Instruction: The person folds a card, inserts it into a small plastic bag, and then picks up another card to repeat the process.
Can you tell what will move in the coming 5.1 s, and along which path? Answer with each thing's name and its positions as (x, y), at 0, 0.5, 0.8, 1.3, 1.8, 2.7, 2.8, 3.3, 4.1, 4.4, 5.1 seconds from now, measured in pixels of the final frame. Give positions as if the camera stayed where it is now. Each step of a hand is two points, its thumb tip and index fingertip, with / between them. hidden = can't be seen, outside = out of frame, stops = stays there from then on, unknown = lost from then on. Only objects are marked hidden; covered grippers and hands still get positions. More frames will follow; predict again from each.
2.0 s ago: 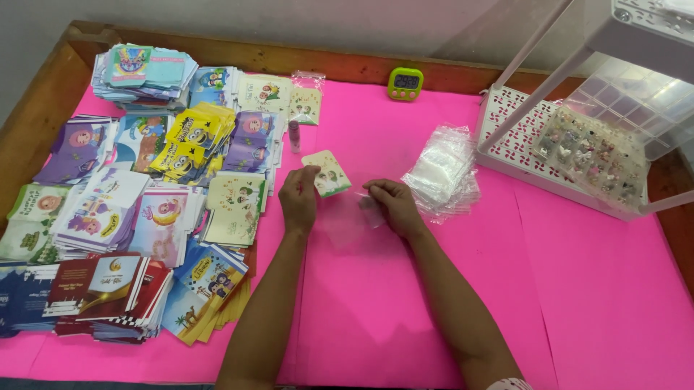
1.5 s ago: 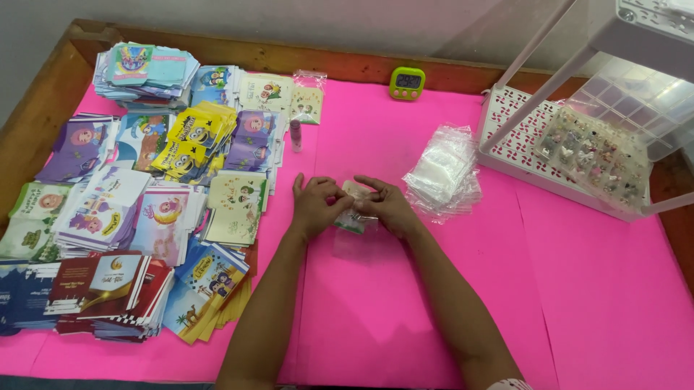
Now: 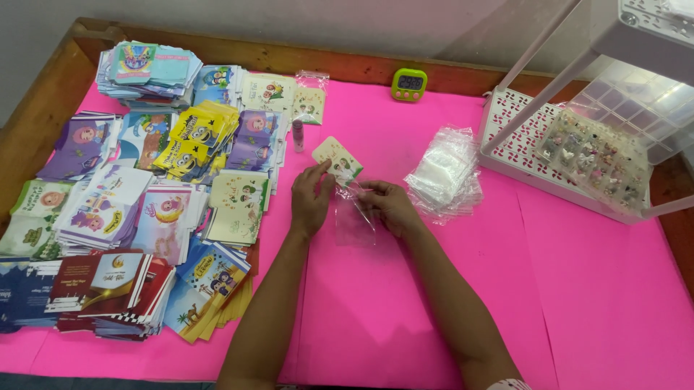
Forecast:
folded cream card with green edge: (337, 160) (338, 161) (342, 167) (338, 180) (333, 190) (339, 195) (340, 198) (332, 189) (334, 195) (338, 196) (331, 186)
small clear plastic bag: (354, 216) (353, 216) (352, 217) (354, 214) (366, 223) (367, 226) (367, 227) (369, 232) (384, 227) (374, 222) (372, 219)
left hand: (330, 174)/(330, 162) (334, 177)/(332, 164) (335, 177)/(332, 166) (326, 189)/(323, 155) (323, 186)/(317, 167) (338, 188)/(333, 182) (341, 190)/(340, 185) (328, 177)/(327, 169) (332, 182)/(331, 177) (336, 183)/(334, 179) (322, 171)/(322, 168)
right hand: (358, 195)/(361, 186) (357, 199)/(358, 187) (358, 196)/(359, 187) (361, 194)/(362, 185) (359, 205)/(358, 194) (363, 210)/(362, 191) (363, 210)/(362, 193) (362, 212)/(358, 202) (366, 209)/(361, 204) (365, 200)/(363, 201) (362, 201)/(356, 198)

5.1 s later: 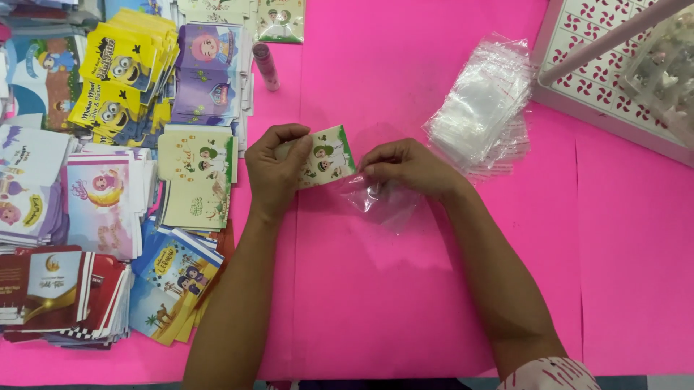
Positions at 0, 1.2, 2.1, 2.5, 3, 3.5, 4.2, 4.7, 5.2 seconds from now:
folded cream card with green edge: (323, 158) (328, 159) (324, 156) (327, 164) (328, 178) (333, 185) (337, 191) (340, 140) (336, 145)
small clear plastic bag: (380, 199) (389, 189) (378, 202) (380, 204) (380, 206) (385, 205) (379, 213) (352, 201) (347, 200)
left hand: (309, 138)/(308, 132) (318, 143)/(316, 136) (314, 137)/(312, 131) (321, 148)/(316, 133) (329, 161)/(324, 135) (331, 170)/(323, 126) (343, 183)/(333, 123) (332, 154)/(324, 111) (316, 153)/(308, 106)
right hand: (366, 175)/(359, 170) (364, 173)/(375, 167) (361, 180)/(357, 151) (362, 180)/(358, 149) (365, 176)/(362, 148) (364, 178)/(361, 166) (367, 189)/(363, 179) (358, 166)/(359, 153) (361, 170)/(358, 136)

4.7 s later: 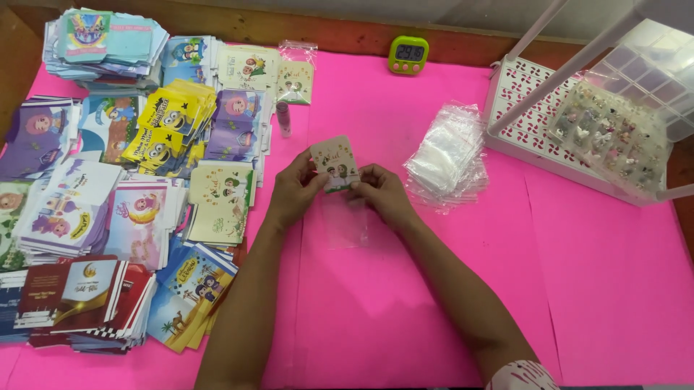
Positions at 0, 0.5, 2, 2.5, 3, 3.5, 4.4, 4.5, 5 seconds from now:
folded cream card with green edge: (335, 165) (332, 169) (337, 190) (336, 198) (336, 200) (338, 205) stops
left hand: (329, 175)/(323, 143) (316, 175)/(311, 139) (324, 177)/(327, 160) (325, 175)/(326, 169) (329, 178)/(327, 173) (336, 181)/(333, 179) stops
right hand: (350, 186)/(350, 176) (352, 189)/(349, 162) (356, 195)/(355, 162) (352, 200)/(355, 159) (351, 203)/(351, 164) (351, 200)/(350, 169) (347, 209)/(340, 180) stops

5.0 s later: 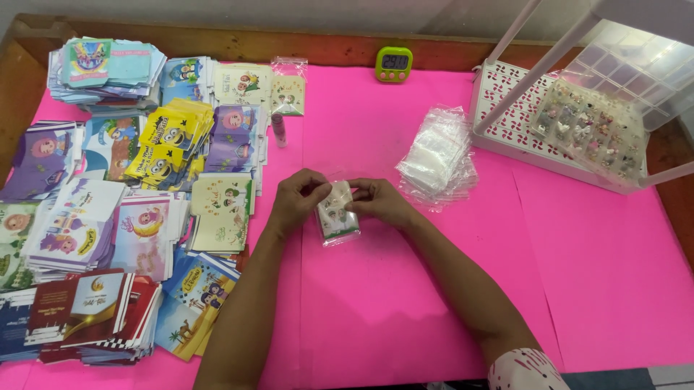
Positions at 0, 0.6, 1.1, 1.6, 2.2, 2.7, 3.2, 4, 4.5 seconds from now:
folded cream card with green edge: (337, 211) (336, 213) (339, 217) (336, 191) (334, 172) (318, 127) (288, 96) (285, 92) (285, 90)
small clear plastic bag: (337, 210) (336, 210) (338, 212) (335, 183) (335, 164) (319, 121) (288, 88) (286, 85) (284, 83)
left hand: (330, 185)/(328, 183) (330, 184)/(330, 184) (334, 190)/(332, 187) (321, 179)/(302, 147) (314, 178)/(303, 149) (312, 178)/(314, 169) stops
right hand: (344, 210)/(337, 184) (344, 211)/(337, 187) (345, 208)/(339, 186) (351, 200)/(350, 169) (346, 192)/(342, 187) (327, 152)/(324, 139) (309, 121)/(301, 108) (292, 114)/(295, 101) (297, 112)/(297, 106)

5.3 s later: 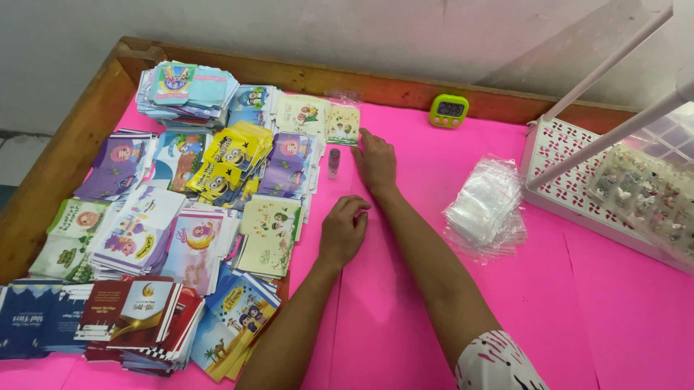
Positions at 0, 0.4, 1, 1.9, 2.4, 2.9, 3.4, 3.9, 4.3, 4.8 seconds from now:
unfolded cream card with white back: (268, 236) (268, 236) (268, 236) (268, 236) (266, 233) (270, 233) (374, 229) (381, 228) stops
purple glue stick: (333, 164) (333, 164) (333, 164) (333, 164) (333, 164) (333, 164) (333, 164) (333, 164) (336, 164) (356, 177)
left hand: (363, 214)/(369, 208) (358, 212)/(366, 206) (318, 201)/(322, 198) (296, 213)/(295, 199) (298, 208)/(301, 199) (331, 201)/(325, 199) (367, 207)/(360, 204) (346, 193)/(337, 177) (349, 176)/(328, 162) (353, 186)/(352, 176)
right hand: (354, 148)/(360, 129) (366, 163)/(371, 146) (384, 225)/(380, 210) (383, 231)/(381, 215) (383, 231)/(381, 216) (385, 231)/(386, 208) (405, 222)/(410, 203) (372, 237)/(383, 215) (376, 237)/(383, 216) (379, 235)/(383, 215)

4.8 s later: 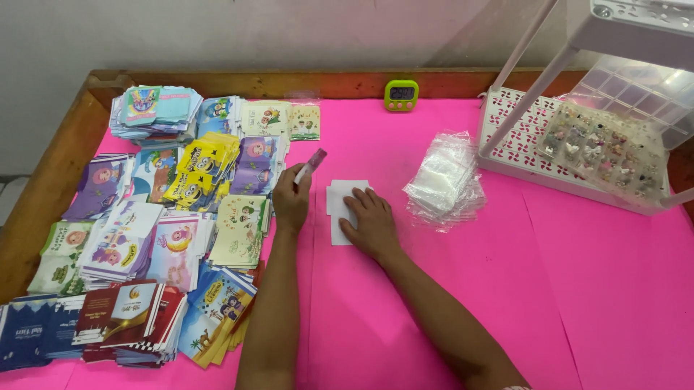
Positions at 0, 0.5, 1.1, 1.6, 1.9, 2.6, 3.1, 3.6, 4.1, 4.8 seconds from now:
purple glue stick: (310, 167) (311, 180) (326, 175) (327, 180) (328, 185) (332, 201) (323, 182) (336, 170) (345, 170) (370, 168)
left hand: (308, 175)/(307, 166) (315, 177)/(310, 168) (331, 179)/(325, 161) (334, 184)/(330, 166) (334, 189)/(330, 172) (336, 204)/(333, 187) (326, 181)/(318, 168) (340, 173)/(337, 157) (348, 172)/(348, 155) (371, 172)/(375, 157)

